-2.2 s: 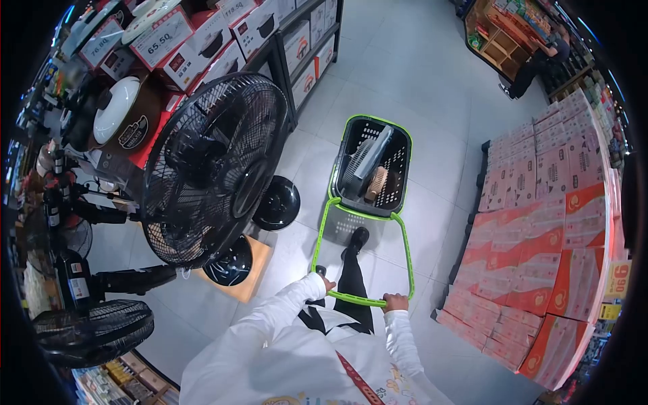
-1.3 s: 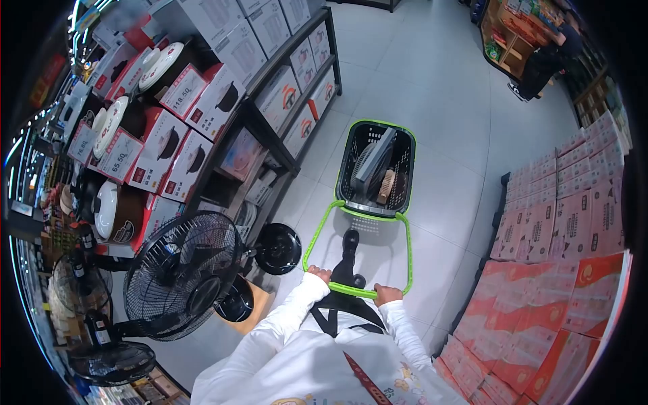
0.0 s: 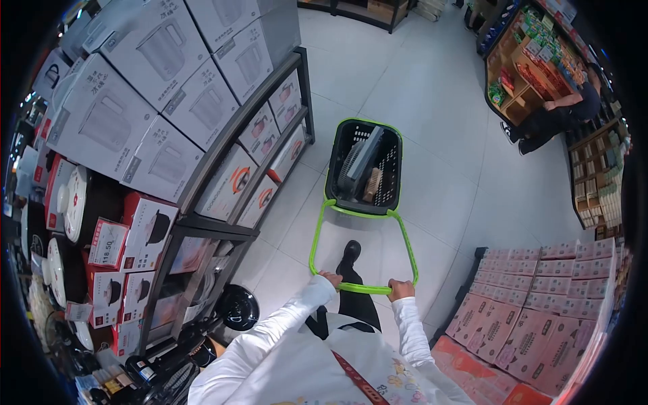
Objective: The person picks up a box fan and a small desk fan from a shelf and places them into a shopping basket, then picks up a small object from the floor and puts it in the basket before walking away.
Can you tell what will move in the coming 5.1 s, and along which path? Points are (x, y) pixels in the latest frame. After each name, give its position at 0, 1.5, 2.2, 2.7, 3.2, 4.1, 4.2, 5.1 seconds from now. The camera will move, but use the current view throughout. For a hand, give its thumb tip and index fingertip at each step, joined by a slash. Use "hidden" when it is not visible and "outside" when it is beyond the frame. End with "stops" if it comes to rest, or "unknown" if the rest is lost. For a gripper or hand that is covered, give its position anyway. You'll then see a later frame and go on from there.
black wheeled shopping basket with green handle: (364, 172) (369, 68) (375, 47) (369, 32) (358, 23) (350, 25) (352, 26) (390, 37)
left hand: (338, 289)/(338, 284) (374, 138)/(373, 135) (414, 101)/(407, 102) (408, 78)/(403, 79) (382, 60)/(379, 62) (378, 63)/(376, 65) (383, 64)/(382, 65) (427, 63)/(425, 67)
right hand: (388, 287)/(391, 287) (428, 129)/(432, 128) (444, 89)/(444, 84) (433, 65)/(429, 62) (410, 50)/(409, 49) (405, 49)/(406, 49) (409, 48)/(410, 48) (444, 52)/(443, 51)

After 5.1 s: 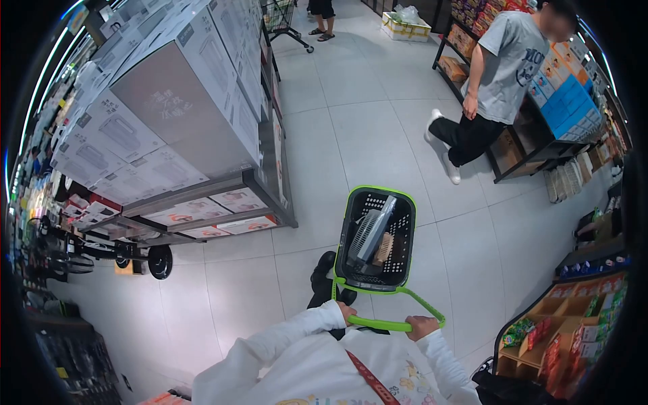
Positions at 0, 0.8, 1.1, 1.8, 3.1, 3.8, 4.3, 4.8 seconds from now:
black wheeled shopping basket with green handle: (376, 241) (385, 231) (387, 218) (383, 198) (381, 204) (382, 194) (379, 171) (367, 138)
left hand: (353, 320)/(349, 318) (353, 325)/(349, 321) (359, 318)/(356, 315) (403, 304)/(399, 302) (401, 324)/(401, 323) (405, 319)/(406, 317) (413, 288)/(413, 287) (396, 244)/(395, 245)
right hand: (407, 326)/(410, 324) (408, 328)/(409, 326) (412, 321)/(413, 318) (450, 285)/(451, 285) (449, 313)/(450, 313) (454, 303)/(454, 302) (458, 275)/(458, 276) (441, 232)/(442, 233)

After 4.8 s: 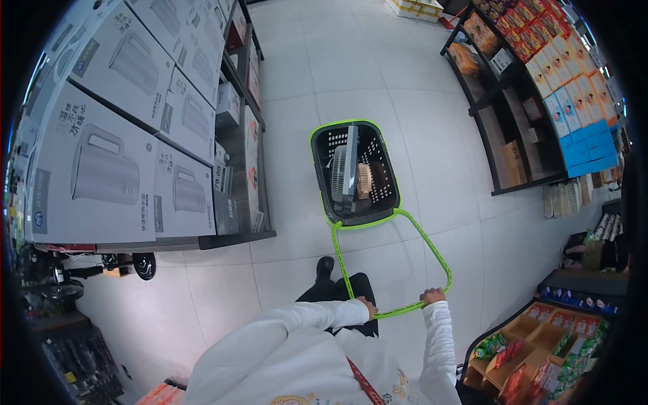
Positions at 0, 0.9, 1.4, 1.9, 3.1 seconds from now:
black wheeled shopping basket with green handle: (355, 175) (337, 109) (317, 79) (291, 55) (288, 31)
left hand: (372, 317)/(372, 314) (370, 218)/(373, 214) (326, 164)/(327, 164) (290, 118)/(291, 115) (259, 76)/(258, 74)
right hand: (423, 301)/(423, 302) (419, 191)/(420, 190) (376, 149)/(377, 149) (349, 102)/(351, 97) (296, 57)/(296, 59)

